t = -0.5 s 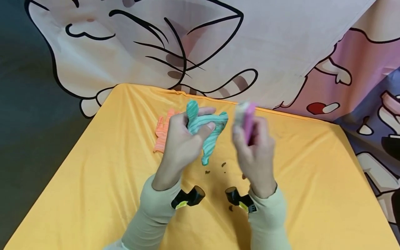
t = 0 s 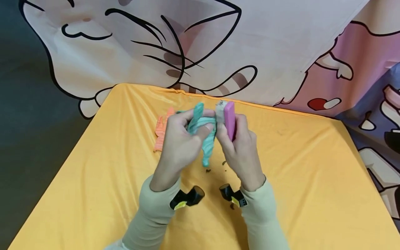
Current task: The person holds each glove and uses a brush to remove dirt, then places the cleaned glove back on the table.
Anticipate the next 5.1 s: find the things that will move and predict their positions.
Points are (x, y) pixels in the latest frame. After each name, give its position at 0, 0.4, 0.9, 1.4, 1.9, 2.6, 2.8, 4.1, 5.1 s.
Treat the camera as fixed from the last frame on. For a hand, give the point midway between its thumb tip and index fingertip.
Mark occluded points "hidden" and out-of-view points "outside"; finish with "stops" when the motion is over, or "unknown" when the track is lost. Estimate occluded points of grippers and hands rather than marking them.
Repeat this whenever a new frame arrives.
teal striped glove: (205, 132) (204, 132) (206, 125) (212, 120) (203, 129) (210, 118) (209, 118) (191, 112) (195, 137)
pink scrubbing brush: (227, 119) (230, 122) (255, 118) (246, 117) (224, 127) (219, 145) (219, 147) (259, 128) (276, 145)
left hand: (212, 117) (211, 113) (214, 109) (214, 104) (211, 109) (212, 105) (211, 105) (189, 118) (196, 140)
right hand: (228, 123) (227, 123) (247, 117) (241, 117) (219, 130) (212, 143) (212, 148) (254, 130) (276, 149)

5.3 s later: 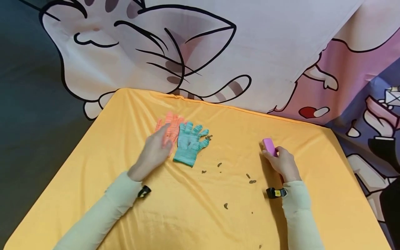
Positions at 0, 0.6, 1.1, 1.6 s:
left hand: (169, 132) (134, 135) (134, 129) (129, 125)

